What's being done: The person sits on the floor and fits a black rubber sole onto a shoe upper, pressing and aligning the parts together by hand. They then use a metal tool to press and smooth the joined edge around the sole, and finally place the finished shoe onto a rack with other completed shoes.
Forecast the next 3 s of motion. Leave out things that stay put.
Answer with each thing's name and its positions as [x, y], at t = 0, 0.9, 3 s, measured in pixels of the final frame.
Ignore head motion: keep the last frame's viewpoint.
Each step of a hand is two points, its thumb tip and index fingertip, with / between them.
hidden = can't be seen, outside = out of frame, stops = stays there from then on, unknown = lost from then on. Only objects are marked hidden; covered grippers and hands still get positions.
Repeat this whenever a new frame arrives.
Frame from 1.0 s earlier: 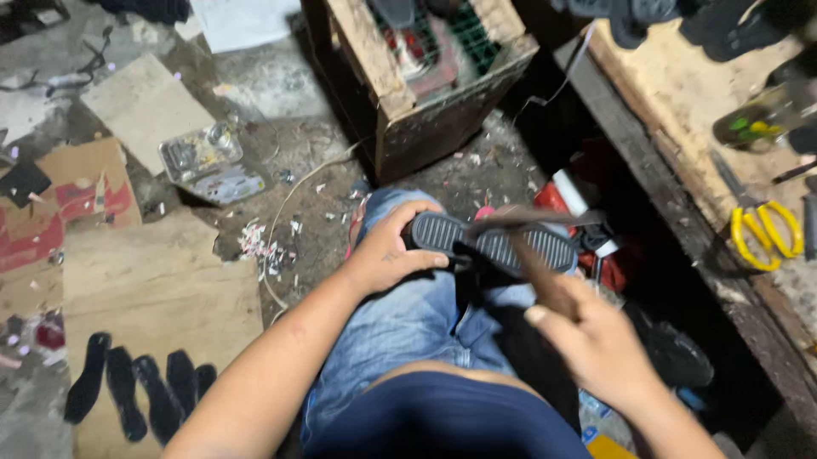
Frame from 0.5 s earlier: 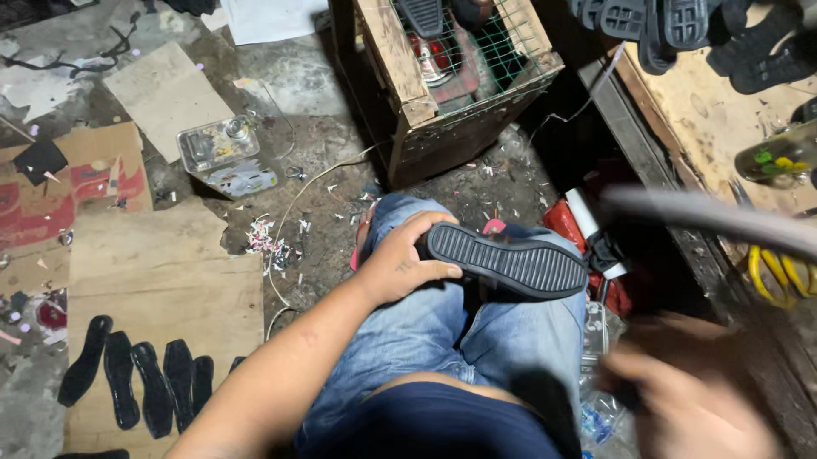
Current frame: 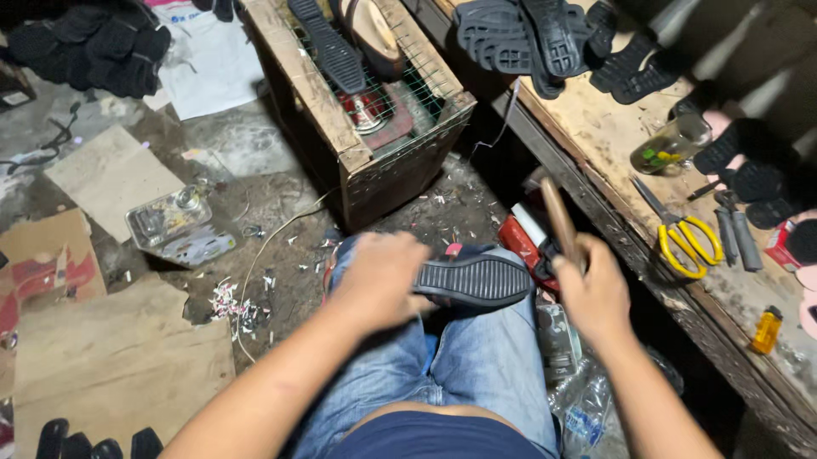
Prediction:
black sandal on a shoe last: [470, 279] [495, 223] hidden
wooden-handled hammer: [559, 223] [607, 145] [607, 145]
left hand: [423, 310]/[422, 259] [530, 283]/[441, 194] [485, 337]/[481, 339]
right hand: [561, 260]/[583, 238] [525, 318]/[506, 264] outside

